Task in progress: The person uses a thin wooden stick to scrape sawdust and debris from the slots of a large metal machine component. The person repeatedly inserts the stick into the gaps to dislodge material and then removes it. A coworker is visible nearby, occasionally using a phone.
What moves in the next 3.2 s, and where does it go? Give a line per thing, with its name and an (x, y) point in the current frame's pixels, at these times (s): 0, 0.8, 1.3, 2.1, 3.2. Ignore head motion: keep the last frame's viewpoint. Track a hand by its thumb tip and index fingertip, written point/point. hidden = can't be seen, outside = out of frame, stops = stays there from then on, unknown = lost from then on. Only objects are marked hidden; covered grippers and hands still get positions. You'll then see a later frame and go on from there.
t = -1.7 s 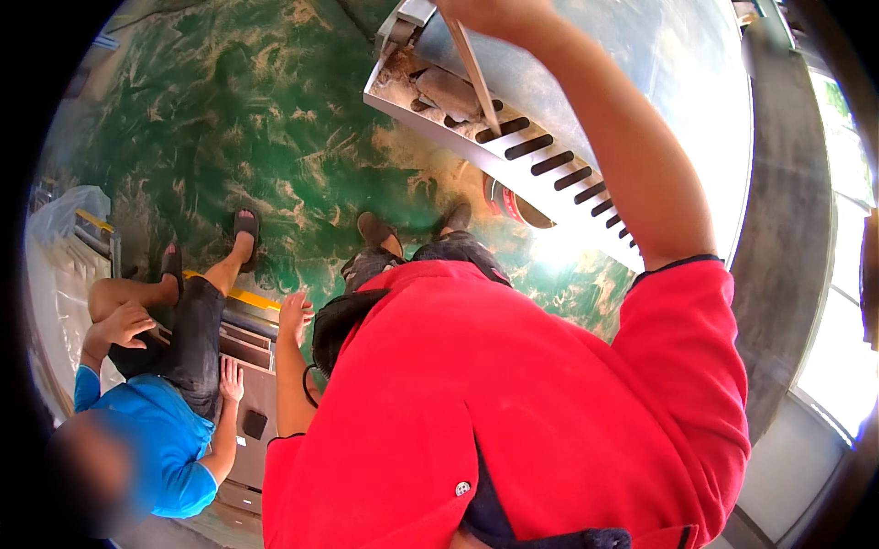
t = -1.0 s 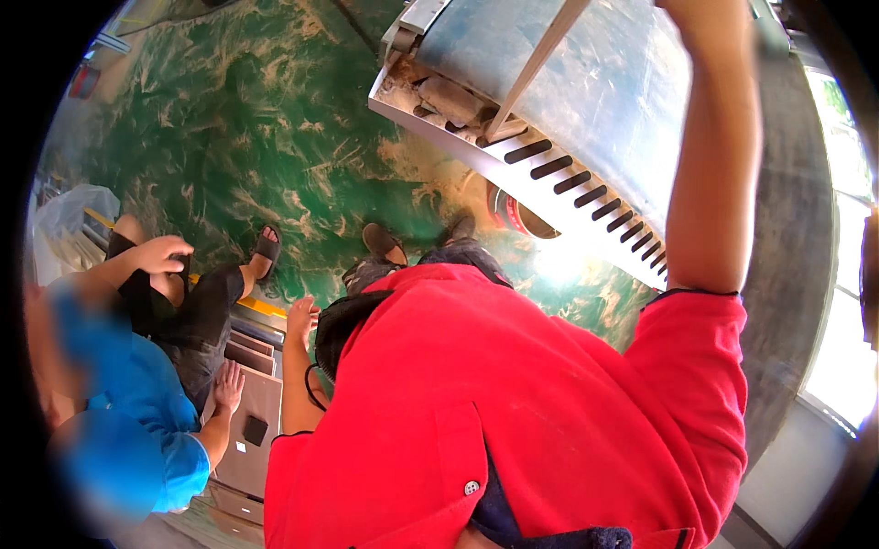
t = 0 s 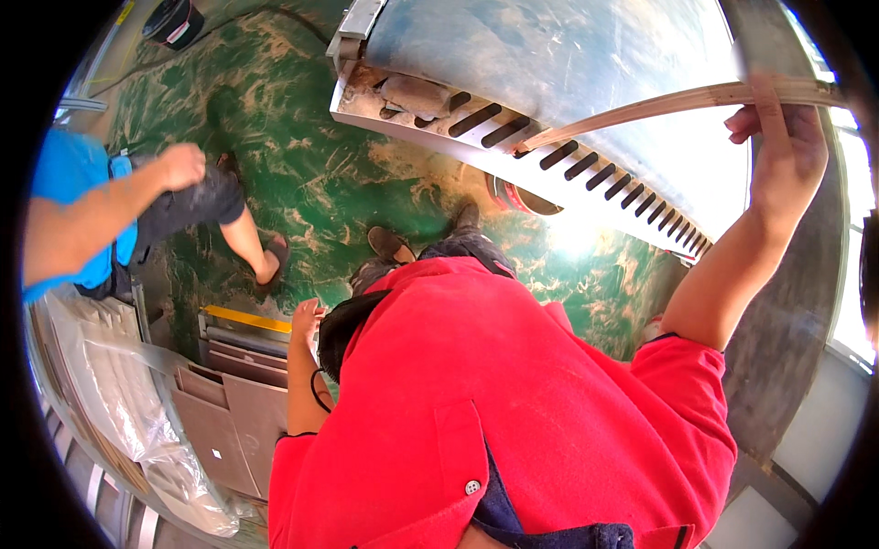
thin wooden scraper stick: (673, 102) (560, 75) (503, 95) (528, 92) (493, 115)
right hand: (763, 85)/(755, 79) (560, 49)/(569, 53) (501, 96)/(507, 95) (530, 94)/(527, 90) (501, 127)/(505, 125)

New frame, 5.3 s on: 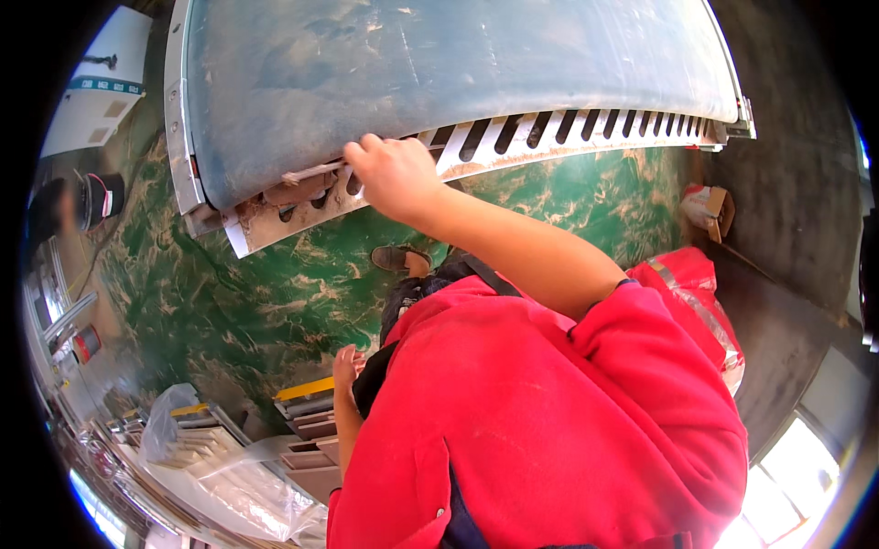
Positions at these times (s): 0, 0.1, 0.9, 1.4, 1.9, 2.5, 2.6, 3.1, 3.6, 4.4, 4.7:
thin wooden scraper stick: (327, 167) (317, 200) (331, 174) (358, 166) (354, 166) (204, 258) (165, 235) (501, 118) (581, 224) (341, 356) (373, 324)
right hand: (366, 176)/(363, 164) (362, 204)/(353, 189) (370, 186)/(356, 179) (398, 172)/(397, 165) (392, 173)/(386, 162) (275, 255)/(266, 236) (275, 244)/(255, 219) (532, 40)/(543, 32) (841, 262)/(849, 229) (397, 373)/(390, 357) (502, 360)/(476, 321)

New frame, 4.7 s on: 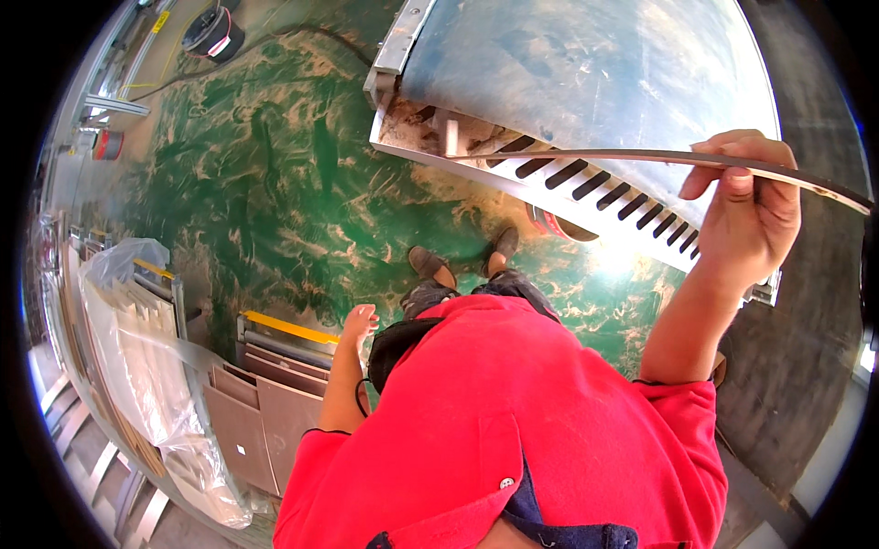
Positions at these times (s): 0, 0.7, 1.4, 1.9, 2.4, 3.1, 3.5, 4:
thin wooden scraper stick: (659, 156) (724, 221) (751, 253) (765, 276) (764, 294) (781, 312) (755, 306) (752, 356)
left hand: (372, 306)/(373, 308) (376, 298)/(377, 300) (385, 280)/(386, 283) (393, 264)/(392, 266) (415, 225)/(412, 227) (420, 211)/(416, 212) (390, 220)/(388, 226) (387, 230)/(383, 239)
right hand: (731, 162)/(727, 149) (812, 241)/(807, 227) (813, 270)/(809, 263) (823, 297)/(822, 289) (806, 320)/(804, 314) (811, 334)/(812, 328) (799, 353)/(800, 344) (801, 386)/(799, 381)

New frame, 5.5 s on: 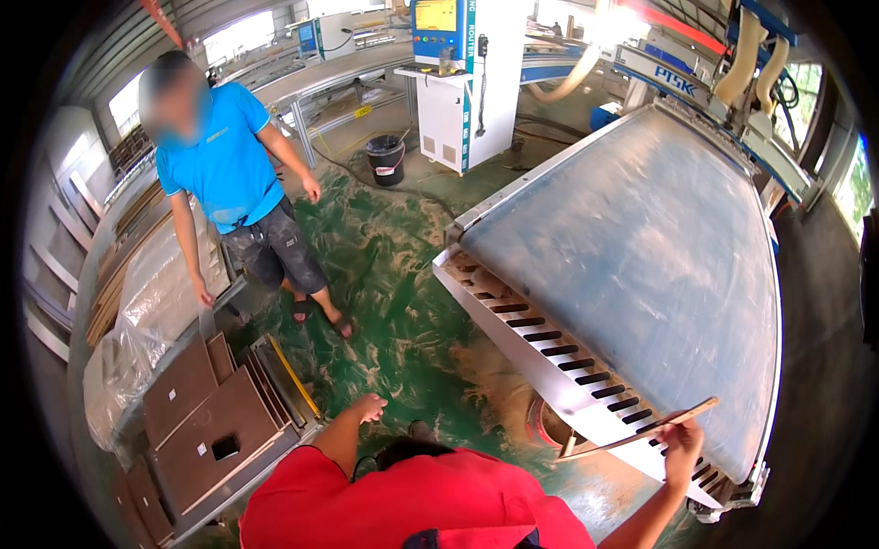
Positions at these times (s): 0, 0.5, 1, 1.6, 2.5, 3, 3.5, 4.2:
thin wooden scraper stick: (639, 436) (541, 398) (488, 386) (502, 390) (543, 401) (558, 405) (566, 364) (472, 300)
left hand: (387, 402)/(383, 407) (405, 380)/(403, 384) (452, 375)/(455, 356) (502, 384)/(499, 377) (543, 401)/(539, 395) (565, 403)/(561, 397) (561, 356)/(559, 353) (451, 284)/(447, 283)
right hand: (667, 425)/(666, 425) (558, 389)/(555, 387) (496, 384)/(494, 379) (503, 394)/(501, 382) (534, 409)/(534, 408) (553, 416)/(552, 411) (557, 378)/(555, 374) (548, 330)/(545, 322)

